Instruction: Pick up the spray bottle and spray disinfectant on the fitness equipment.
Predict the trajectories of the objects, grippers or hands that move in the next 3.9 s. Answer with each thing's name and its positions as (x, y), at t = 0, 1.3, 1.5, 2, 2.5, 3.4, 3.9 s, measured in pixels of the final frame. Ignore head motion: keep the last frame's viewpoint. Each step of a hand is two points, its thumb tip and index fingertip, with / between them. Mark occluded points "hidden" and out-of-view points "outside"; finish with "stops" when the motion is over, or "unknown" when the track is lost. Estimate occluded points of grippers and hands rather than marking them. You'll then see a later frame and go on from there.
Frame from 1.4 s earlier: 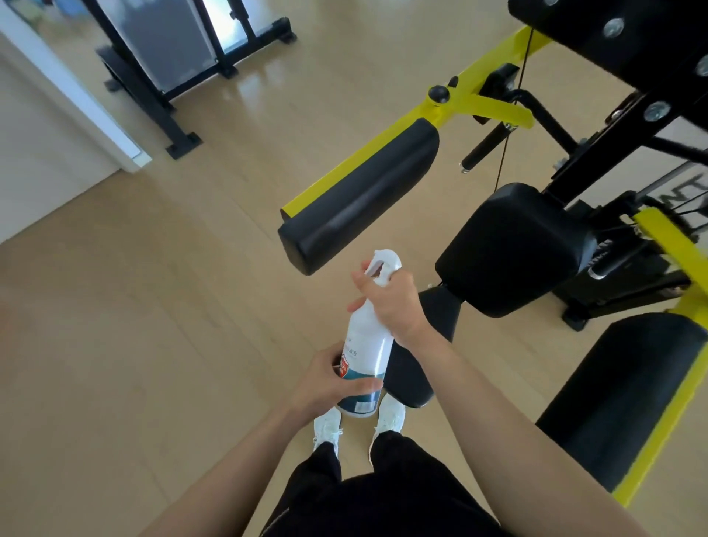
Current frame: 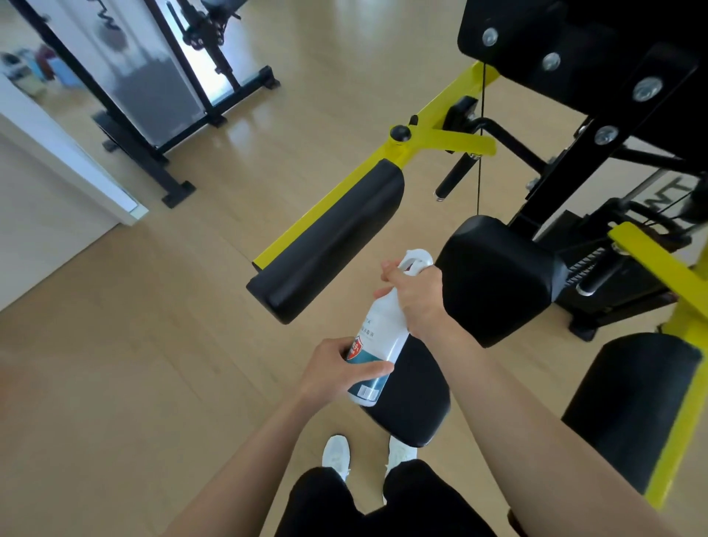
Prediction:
white spray bottle with teal label: (383, 332) (338, 461) (352, 458) (386, 442) (368, 451) (359, 483) (406, 501)
left hand: (386, 368)/(377, 355) (322, 486)/(314, 464) (338, 480)/(332, 460) (377, 458)/(364, 442) (357, 475)/(347, 461) (339, 505)/(340, 483) (366, 512)/(393, 490)
right hand: (383, 260)/(402, 267) (370, 405)/(374, 419) (387, 407)/(391, 421) (423, 400)/(429, 413) (391, 397)/(397, 413) (406, 436)/(402, 453) (485, 490)/(476, 509)

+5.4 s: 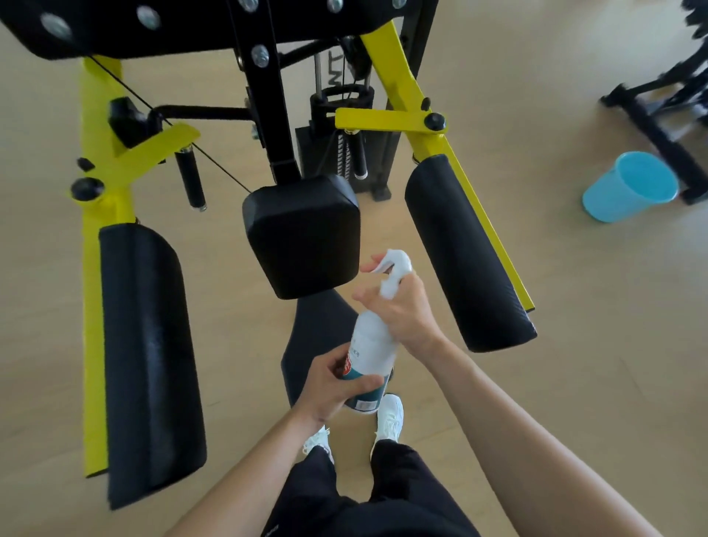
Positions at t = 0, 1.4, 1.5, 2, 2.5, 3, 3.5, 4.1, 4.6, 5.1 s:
white spray bottle with teal label: (374, 340) (390, 281) (388, 267) (375, 229) (388, 240) (360, 296) (245, 328) (225, 279) (233, 274) (234, 271)
left hand: (383, 383)/(372, 355) (390, 305)/(376, 283) (363, 258)/(349, 240) (317, 193)/(301, 188) (316, 195)/(302, 187) (346, 284)/(324, 231) (241, 291)/(223, 269) (220, 239)/(209, 235) (230, 236)/(218, 219) (219, 234)/(213, 222)
right hand: (357, 289)/(369, 276) (386, 214)/(389, 227) (377, 204)/(380, 213) (359, 177)/(366, 176) (373, 184)/(382, 182) (334, 229)/(339, 234) (215, 301)/(207, 243) (239, 246)/(247, 198) stops

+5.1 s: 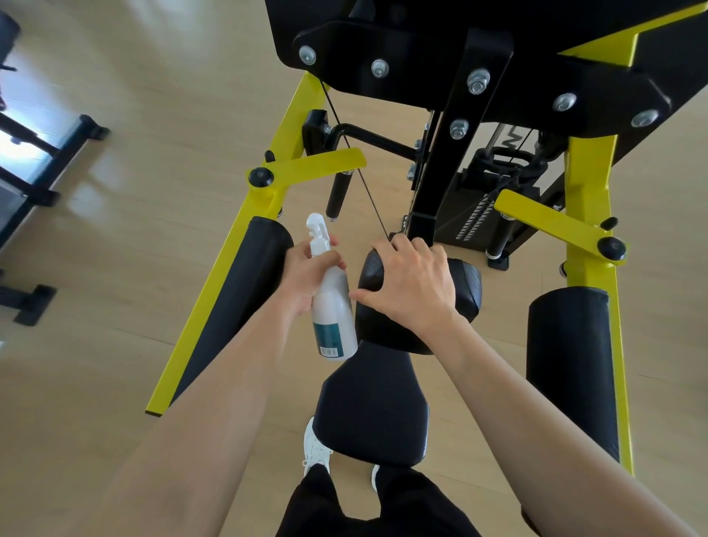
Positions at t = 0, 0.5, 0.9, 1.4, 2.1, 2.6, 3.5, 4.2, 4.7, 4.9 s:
white spray bottle with teal label: (332, 299) (332, 293) (322, 334) (316, 468) outside outside outside outside outside outside
left hand: (337, 262)/(338, 248) (344, 257)/(341, 252) (334, 295)/(333, 285) (355, 416)/(353, 380) (404, 482)/(414, 474) outside outside outside outside outside
right hand: (350, 285)/(379, 245) (349, 286)/(377, 247) (350, 285)/(379, 245) (429, 298)/(443, 258) (387, 469)/(392, 438) outside outside outside outside outside

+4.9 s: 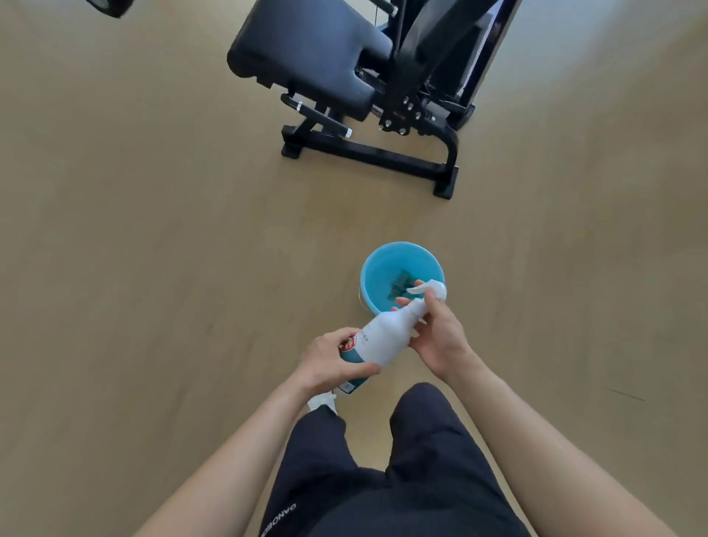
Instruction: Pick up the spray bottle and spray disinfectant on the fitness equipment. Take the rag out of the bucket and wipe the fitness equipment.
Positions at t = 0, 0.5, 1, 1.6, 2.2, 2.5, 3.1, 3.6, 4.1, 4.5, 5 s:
white spray bottle with teal label: (383, 339) (359, 234) (355, 225) (377, 233) stops
green and white striped rag: (402, 286) hidden hidden (409, 286) (393, 275) (386, 241) (346, 104) (301, 48) outside outside outside
left hand: (379, 372)/(369, 341) (357, 250)/(357, 228) (358, 236)/(355, 227) (379, 243)/(377, 230) (366, 246)/(361, 236) (364, 237)/(366, 233) (332, 105)/(330, 104) (305, 28)/(304, 20) outside outside outside
right hand: (425, 288)/(411, 286) (383, 209)/(379, 214) (384, 254)/(389, 252) (391, 289)/(397, 285) (397, 277)/(404, 273) (393, 243)/(394, 242) (358, 116)/(365, 117) (334, 43)/(343, 49) outside outside outside

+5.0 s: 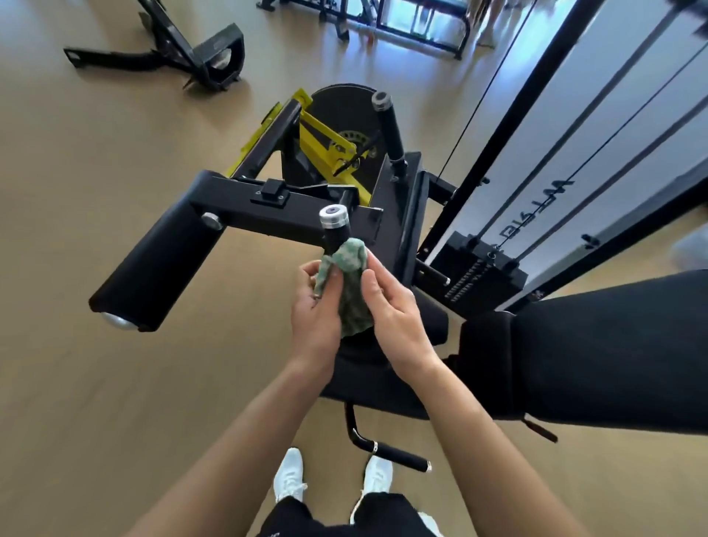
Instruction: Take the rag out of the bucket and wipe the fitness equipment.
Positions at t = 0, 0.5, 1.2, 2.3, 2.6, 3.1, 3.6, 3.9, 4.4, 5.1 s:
green and white striped rag: (348, 282) (340, 254) (349, 286) (337, 257) (344, 291) (341, 273) (380, 283) (388, 190) (372, 176) (390, 142)
left hand: (338, 264)/(332, 268) (316, 228)/(333, 223) (335, 264)/(339, 249) (323, 249)/(328, 242) (332, 273)/(342, 279) (326, 261)/(335, 264) (300, 255)/(311, 246) (355, 185)/(356, 171) (360, 154)/(352, 157) (380, 142)/(388, 133)
right hand: (365, 274)/(357, 249) (353, 233)/(345, 217) (357, 268)/(352, 249) (341, 249)/(342, 232) (345, 280)/(348, 256) (339, 269)/(346, 243) (392, 258)/(392, 247) (399, 175)/(413, 168) (407, 169)/(411, 155) (400, 129)/(399, 124)

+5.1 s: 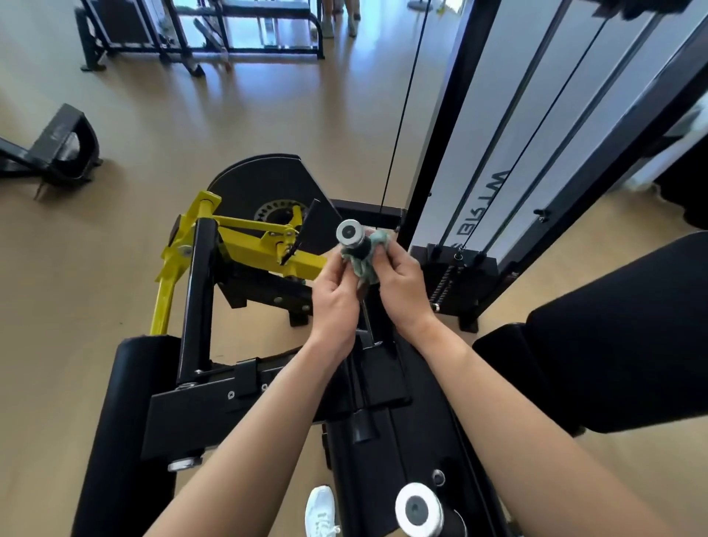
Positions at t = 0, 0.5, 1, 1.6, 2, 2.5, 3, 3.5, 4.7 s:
green and white striped rag: (366, 258) (356, 247) (373, 259) (375, 241) (374, 270) (376, 265) (366, 252) (376, 271) (368, 269)
left hand: (354, 264)/(356, 245) (348, 256)/(335, 226) (356, 265)/(370, 261) (345, 221)/(340, 244) (342, 222)/(342, 244) (343, 222)/(345, 243) (342, 221)/(342, 239) (345, 272)/(358, 288) (357, 261)/(359, 247)
right hand: (375, 244)/(366, 232) (369, 240)/(361, 219) (364, 278)/(368, 241) (370, 209)/(333, 223) (373, 252)/(368, 229) (363, 268)/(361, 237) (351, 258)/(355, 227) (361, 262)/(380, 250) (383, 257)/(366, 239)

